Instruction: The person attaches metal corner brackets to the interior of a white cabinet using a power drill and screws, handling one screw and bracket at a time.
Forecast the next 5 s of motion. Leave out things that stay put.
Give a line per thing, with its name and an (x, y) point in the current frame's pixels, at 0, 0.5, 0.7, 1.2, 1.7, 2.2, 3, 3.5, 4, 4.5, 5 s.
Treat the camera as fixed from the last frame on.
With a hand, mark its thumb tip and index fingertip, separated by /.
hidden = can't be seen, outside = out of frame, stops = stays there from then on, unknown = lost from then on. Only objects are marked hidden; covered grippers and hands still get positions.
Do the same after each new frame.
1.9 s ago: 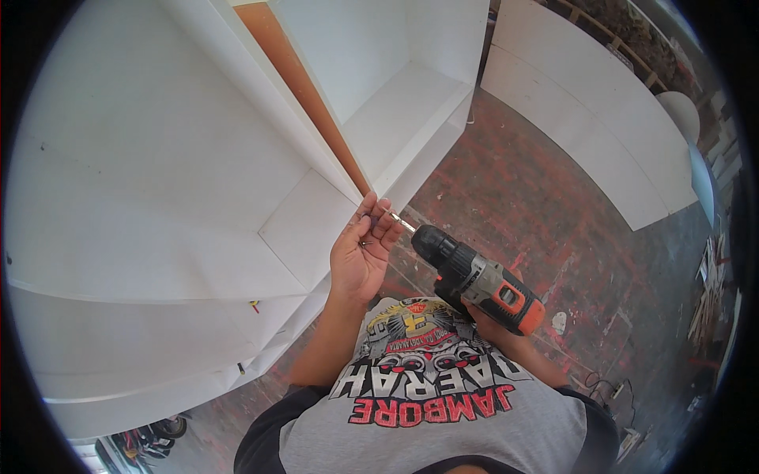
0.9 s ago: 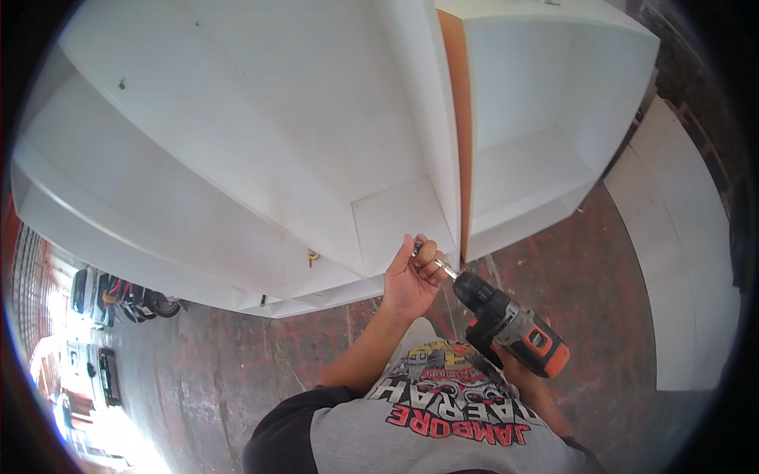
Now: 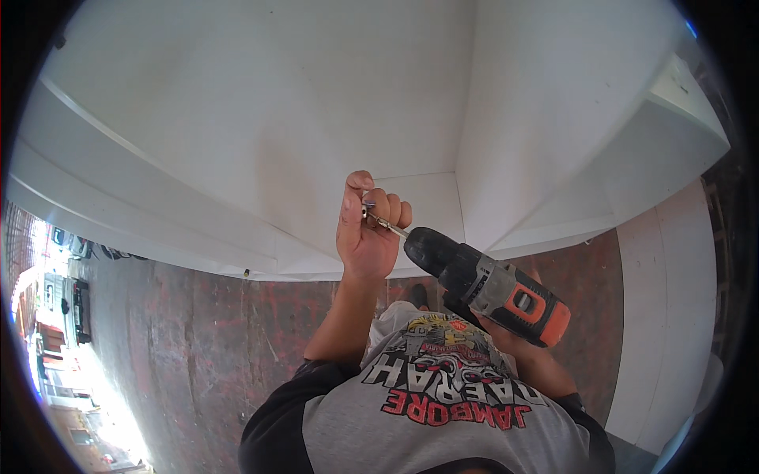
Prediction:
black and orange cordless drill: (489, 287) (488, 273) (475, 265) (412, 247) (408, 237) (408, 235) (404, 231) (420, 250) (417, 324) (452, 264) (485, 342)
small metal corner bracket: (366, 210) (377, 235) (367, 248) (315, 243) (317, 238) (318, 238) (314, 233) (307, 230) (307, 230) (345, 164) (313, 178)
left hand: (342, 191)/(368, 186) (366, 230)/(379, 223) (341, 251)/(365, 239) (302, 253)/(310, 230) (306, 251)/(312, 228) (311, 250)/(318, 226) (307, 243)/(313, 217) (328, 238)/(348, 223) (383, 224)/(406, 239) (387, 227)/(405, 231) (398, 327)/(417, 324)
right hand: (473, 315)/(482, 286) (473, 308)/(475, 283) (463, 301)/(462, 284) (413, 273)/(407, 263) (411, 267)/(405, 253) (415, 258)/(409, 244) (409, 251)/(402, 236) (422, 273)/(417, 254) (439, 289)/(416, 289) (338, 157)/(342, 167) (308, 166)/(317, 177)

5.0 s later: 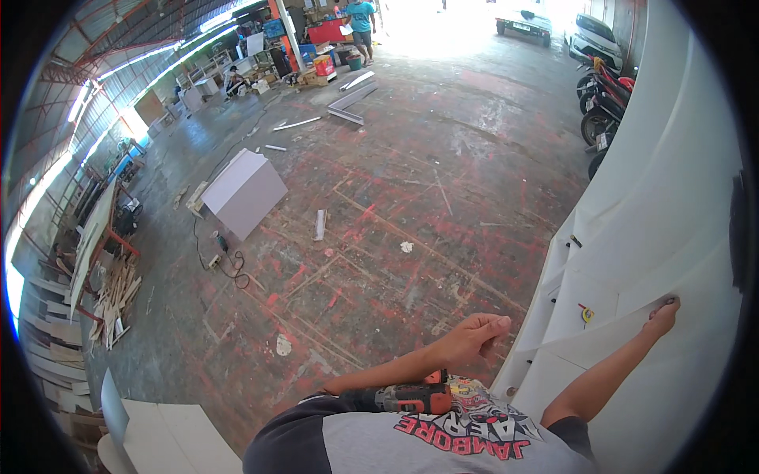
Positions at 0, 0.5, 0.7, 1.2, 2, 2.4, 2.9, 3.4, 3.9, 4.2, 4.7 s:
black and orange cordless drill: (409, 397) (334, 340) (332, 334) (390, 339) (430, 358) (416, 354) (397, 338) (378, 354) (364, 421) (405, 448) outside
small metal corner bracket: (668, 300) (684, 296) (681, 290) (668, 283) (681, 281) (684, 276) (700, 286) stops
handful of black screws: hidden hidden hidden hidden hidden hidden hidden (489, 293) (502, 421) hidden hidden
left hand: (508, 314)/(494, 340) (430, 257)/(417, 283) (430, 256)/(418, 282) (452, 256)/(447, 278) (502, 272)/(486, 296) (494, 270)/(478, 294) (469, 229)/(470, 253) (488, 280)/(520, 281) (507, 416)/(536, 414) (531, 448)/(540, 454) outside
right hand: (681, 296)/(668, 304) (692, 291)/(685, 291) (690, 289)/(684, 294) (678, 287)/(670, 286) (686, 282)/(675, 284) (690, 276)/(677, 284) (702, 310)/(696, 282) unknown

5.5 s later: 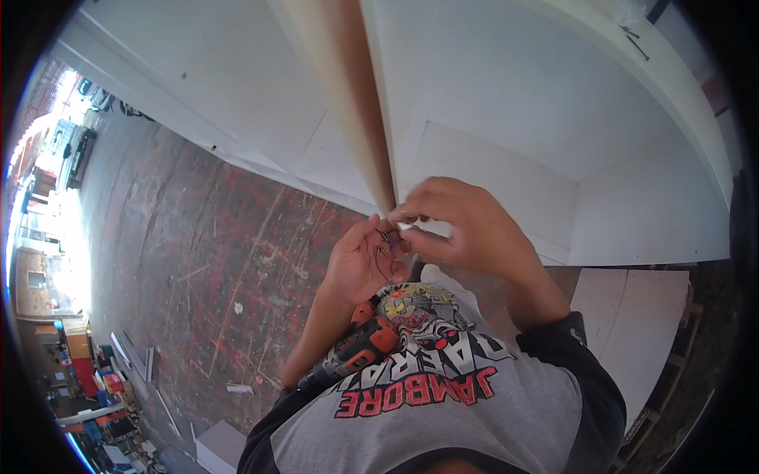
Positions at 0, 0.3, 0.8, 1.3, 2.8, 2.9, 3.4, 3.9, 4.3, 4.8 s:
black and orange cordless drill: (353, 352) (321, 368) (273, 390) (253, 398) (260, 378) (260, 380) (265, 399) (292, 386) (287, 384) (268, 384)
small metal corner bracket: (394, 228) (297, 272) (202, 319) (190, 335) hidden hidden (199, 345) (202, 338) (212, 329) (220, 325)
handful of black screws: (384, 241) (328, 269) (258, 304) (233, 313) hidden hidden (243, 316) (263, 300) (261, 297) hidden
left hand: (370, 223)/(411, 217) (314, 240)/(345, 236) (244, 284)/(262, 263) (222, 308)/(231, 281) (222, 300)/(233, 284) (224, 298)/(235, 286) (231, 304)/(243, 293) (252, 294)/(250, 289) (252, 292)/(249, 289) (250, 297)/(256, 291)
right hand: (413, 234)/(404, 218) (338, 253)/(334, 246) (259, 305)/(256, 300) (225, 309)/(217, 298) (237, 309)/(233, 296) (238, 306)/(236, 295) (241, 315)/(238, 308) (244, 312)/(241, 302) (250, 308)/(248, 299) (252, 305)/(252, 296)

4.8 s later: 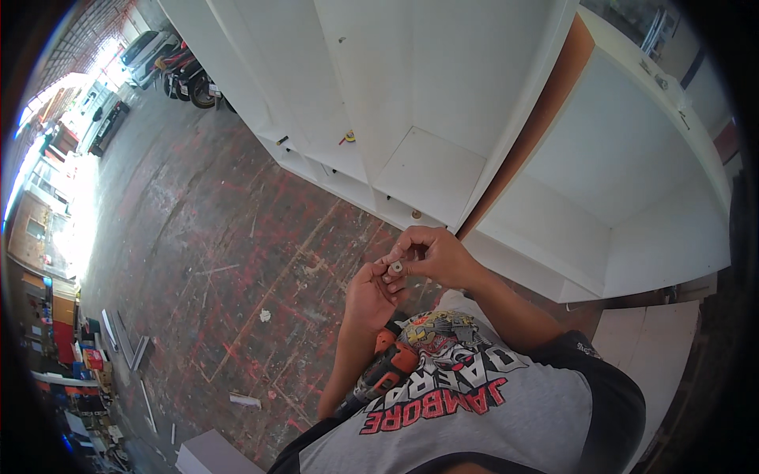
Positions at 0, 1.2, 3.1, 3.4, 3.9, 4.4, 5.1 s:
black and orange cordless drill: (382, 373) (376, 386) (362, 255) (414, 167) (457, 119) (455, 128) (453, 116)
small metal corner bracket: (396, 269) (374, 281) (347, 107) (396, 82) (414, 82) (419, 90) (417, 91)
left hand: (384, 265)/(395, 256) (358, 274)/(364, 278) (344, 115)/(350, 117) (390, 88)/(395, 91) (410, 88)/(414, 88) (411, 95)/(418, 93) (410, 93)/(416, 96)
right hand: (398, 268)/(400, 258) (399, 250)/(394, 211) (394, 269)/(371, 250) (421, 184)/(416, 175) (453, 126)/(449, 128) (451, 135)/(448, 137) (447, 124)/(445, 125)

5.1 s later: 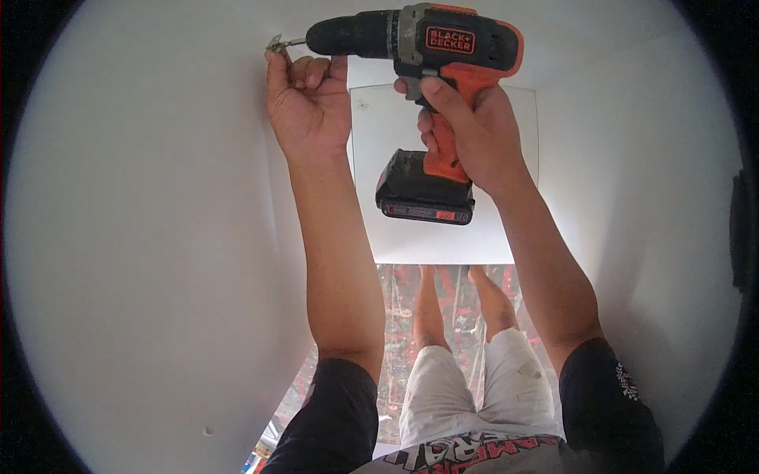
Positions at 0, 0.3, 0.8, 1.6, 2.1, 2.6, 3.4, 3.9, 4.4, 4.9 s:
black and orange cordless drill: (427, 45) (399, 1) outside (382, 5) (379, 10) (374, 19) (395, 274) (431, 408) (435, 414) (430, 424)
small metal corner bracket: (275, 45) (257, 17) (249, 21) (262, 22) (261, 24) (267, 42) (276, 25) (298, 30) stops
left hand: (269, 58)/(286, 54) (253, 31)/(269, 24) (247, 36)/(260, 25) (249, 34)/(268, 17) (252, 35)/(266, 24) (252, 58)/(282, 41) (353, 200)/(381, 221) (422, 358)/(431, 367) (419, 378)/(431, 378) (410, 390)/(424, 390)
right hand: (425, 87)/(416, 81) (401, 34)/(392, 36) (384, 22)/(378, 28) (384, 41)/(381, 47) (380, 48)/(379, 58) (376, 64)/(380, 61) (449, 164)/(448, 173) (307, 18)/(309, 32) (304, 20)/(305, 26) (317, 23)/(311, 42)

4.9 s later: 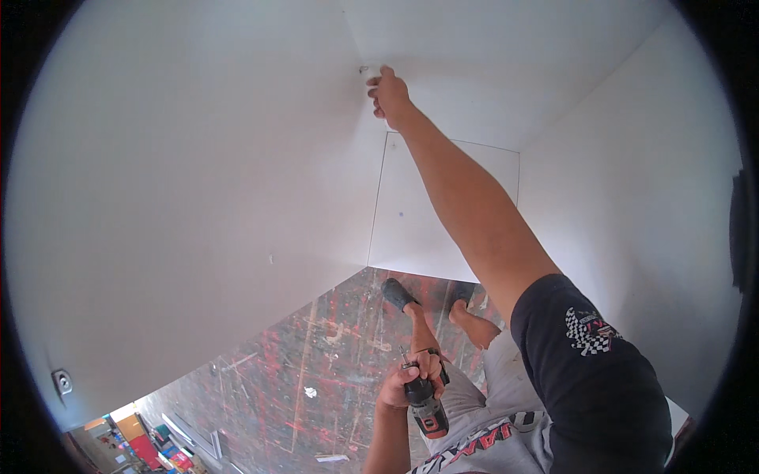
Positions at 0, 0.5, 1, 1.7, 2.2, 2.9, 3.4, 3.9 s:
black and orange cordless drill: (426, 405) (424, 409) (431, 404) (399, 368) (432, 411) (424, 424) (409, 457) (507, 443)
small metal corner bracket: (363, 70) (355, 73) (376, 131) stops
left hand: (411, 371)/(419, 376) (410, 372)/(418, 380) (402, 378)/(414, 383) (335, 363)/(357, 359) (322, 418)/(325, 394) (328, 426)/(321, 399) (435, 353)/(456, 354) (545, 360)/(562, 368)
right hand: (376, 71)/(367, 84) (352, 70)/(356, 80) (386, 143)/(384, 154) (408, 385)/(402, 368) (432, 423)/(428, 417) (431, 437)/(426, 424) (415, 464)/(397, 455) unknown

